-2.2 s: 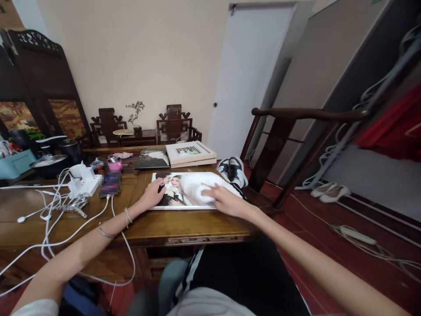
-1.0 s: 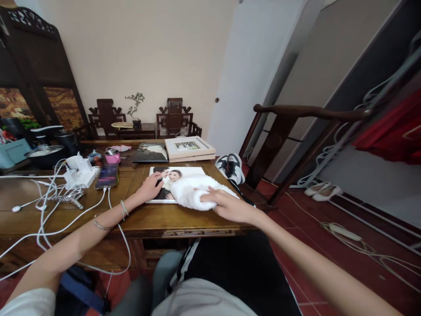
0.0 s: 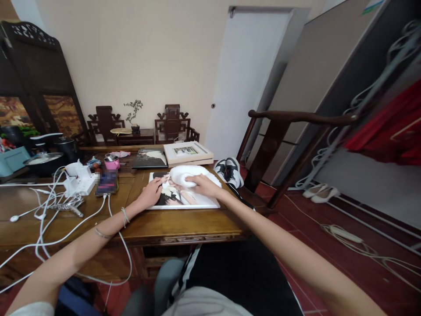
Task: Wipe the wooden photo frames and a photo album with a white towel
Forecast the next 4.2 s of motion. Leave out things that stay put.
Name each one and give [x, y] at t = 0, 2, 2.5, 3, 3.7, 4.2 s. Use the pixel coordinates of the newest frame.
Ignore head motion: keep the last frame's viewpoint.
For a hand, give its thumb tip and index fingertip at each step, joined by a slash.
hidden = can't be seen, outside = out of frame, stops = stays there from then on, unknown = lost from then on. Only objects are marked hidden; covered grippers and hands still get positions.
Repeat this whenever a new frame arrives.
white towel: [189, 176] [163, 170] [207, 196] [196, 169] [197, 177] [210, 206]
right hand: [197, 187]/[183, 184] [173, 178]/[162, 178] [228, 217]/[204, 210] [204, 181]/[190, 178] [211, 191]/[196, 189] [238, 228]/[210, 222]

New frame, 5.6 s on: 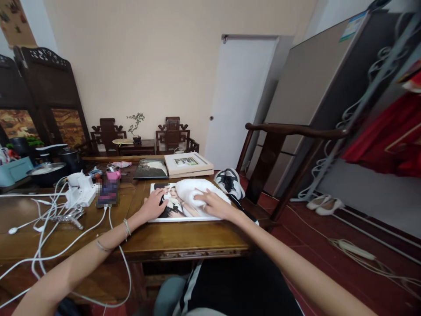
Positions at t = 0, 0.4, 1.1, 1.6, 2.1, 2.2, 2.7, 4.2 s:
white towel: [196, 191] [200, 210] [204, 215] [184, 179] [197, 206] [201, 194] [183, 213] [202, 198]
left hand: [168, 200]/[168, 191] [168, 201]/[168, 192] [164, 197]/[167, 190] [164, 196]/[168, 190] [164, 198]/[168, 191] [164, 198]/[168, 191] [165, 191]/[168, 188] [164, 198]/[169, 193]
right hand: [208, 208]/[193, 204] [223, 231]/[202, 228] [225, 238]/[201, 231] [186, 190]/[175, 187] [218, 222]/[199, 221] [211, 209]/[196, 205] [201, 233]/[180, 233] [218, 214]/[202, 211]

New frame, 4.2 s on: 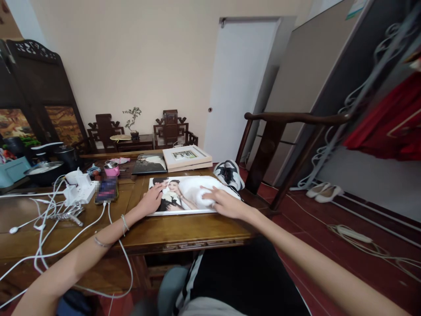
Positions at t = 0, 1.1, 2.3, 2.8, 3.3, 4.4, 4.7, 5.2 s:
white towel: [201, 190] [189, 175] [192, 181] [192, 187] [189, 196] [205, 187] [172, 189] [201, 185]
left hand: [162, 192]/[167, 187] [162, 193]/[167, 187] [162, 192]/[167, 187] [162, 193]/[168, 186] [161, 192]/[166, 185] [161, 193]/[167, 187] [156, 181]/[160, 177] [166, 193]/[169, 185]
right hand: [216, 205]/[200, 203] [198, 186]/[187, 185] [200, 194]/[186, 190] [202, 201]/[186, 199] [202, 214]/[182, 211] [216, 202]/[200, 198] [182, 205]/[166, 203] [211, 196]/[195, 192]

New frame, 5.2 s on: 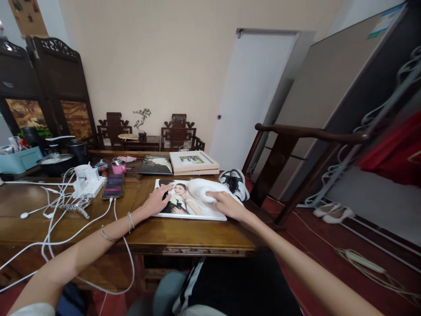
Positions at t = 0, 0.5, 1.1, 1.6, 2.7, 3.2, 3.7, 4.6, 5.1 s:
white towel: [207, 190] [170, 177] [206, 201] [207, 196] [198, 199] [194, 195] [193, 179] [203, 183] [203, 199]
right hand: [217, 203]/[201, 197] [179, 185]/[168, 183] [223, 220]/[206, 219] [221, 216]/[203, 211] [212, 215]/[196, 215] [205, 215]/[187, 211] [197, 189]/[184, 185] [199, 195]/[188, 189] [218, 216]/[201, 216]

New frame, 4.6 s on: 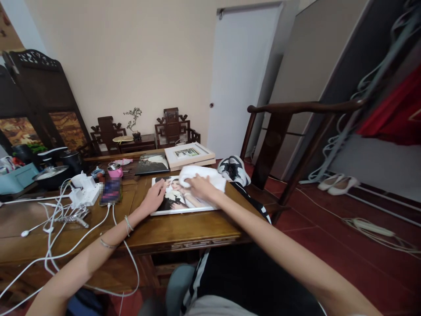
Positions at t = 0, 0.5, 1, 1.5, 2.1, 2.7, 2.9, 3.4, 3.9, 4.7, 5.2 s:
white towel: [199, 176] [198, 193] [204, 191] [209, 190] [195, 169] [199, 190] [192, 172] [199, 204] [186, 176] [179, 182] [204, 187]
left hand: [164, 187]/[166, 181] [168, 191]/[171, 186] [168, 192]/[172, 188] [167, 193]/[170, 187] [167, 192]/[171, 187] [167, 193]/[171, 186] [167, 192]/[171, 186] [167, 193]/[171, 185] [166, 192]/[169, 185] [159, 181]/[162, 176] [168, 192]/[172, 185]
right hand: [195, 189]/[185, 184] [215, 208]/[199, 210] unknown

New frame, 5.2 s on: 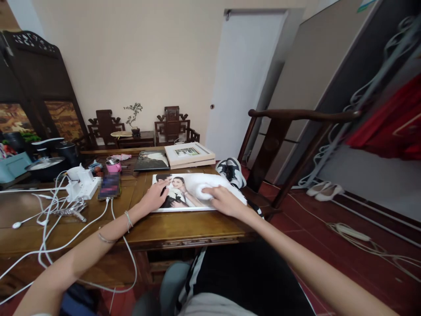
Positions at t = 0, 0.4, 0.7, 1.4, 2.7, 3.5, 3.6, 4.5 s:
white towel: [206, 186] [169, 171] [197, 171] [197, 171] [182, 193] [233, 161] [227, 175] [204, 184]
white wedding photo frame with yellow stand: [184, 192] [184, 192] [184, 192] [184, 192] [180, 186] [197, 165] [196, 164] [181, 190]
left hand: [169, 189]/[173, 182] [169, 189]/[173, 185] [168, 190]/[172, 184] [168, 189]/[171, 182] [143, 163]/[145, 158] [165, 177]/[166, 178] [167, 176]/[172, 180] [157, 179]/[160, 182]
right hand: [215, 201]/[198, 197] [171, 179]/[162, 178] [199, 183]/[187, 180] [201, 180]/[189, 177] [191, 220]/[179, 216] [219, 147]/[223, 143] [220, 155]/[225, 151] [217, 198]/[199, 196]

